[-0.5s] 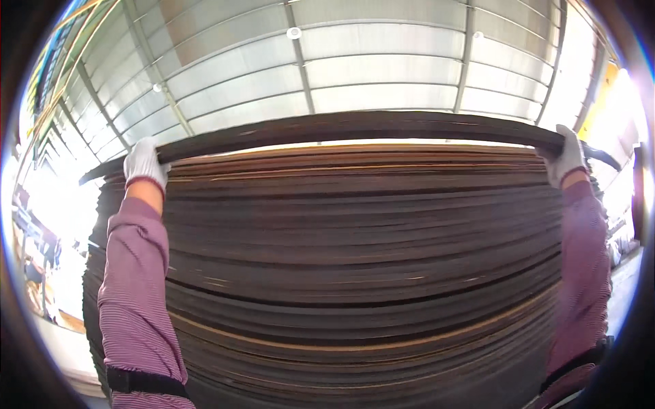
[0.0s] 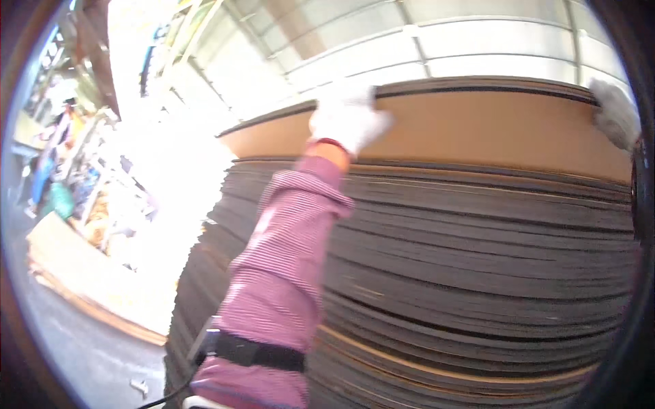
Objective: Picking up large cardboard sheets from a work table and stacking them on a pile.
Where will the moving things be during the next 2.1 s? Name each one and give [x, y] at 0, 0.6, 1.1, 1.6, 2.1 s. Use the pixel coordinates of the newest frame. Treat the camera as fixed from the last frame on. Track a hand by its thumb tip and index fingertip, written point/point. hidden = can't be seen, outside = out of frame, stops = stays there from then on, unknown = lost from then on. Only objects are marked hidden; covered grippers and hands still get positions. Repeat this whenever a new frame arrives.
bundle of large cardboard sheets: [461, 118] [489, 157] [530, 161] hidden hidden
left hand: [376, 110]/[365, 91] [362, 151]/[361, 138] [381, 172]/[389, 148] unknown
right hand: [597, 114]/[588, 89] [560, 157]/[559, 152] [563, 168]/[569, 174] unknown

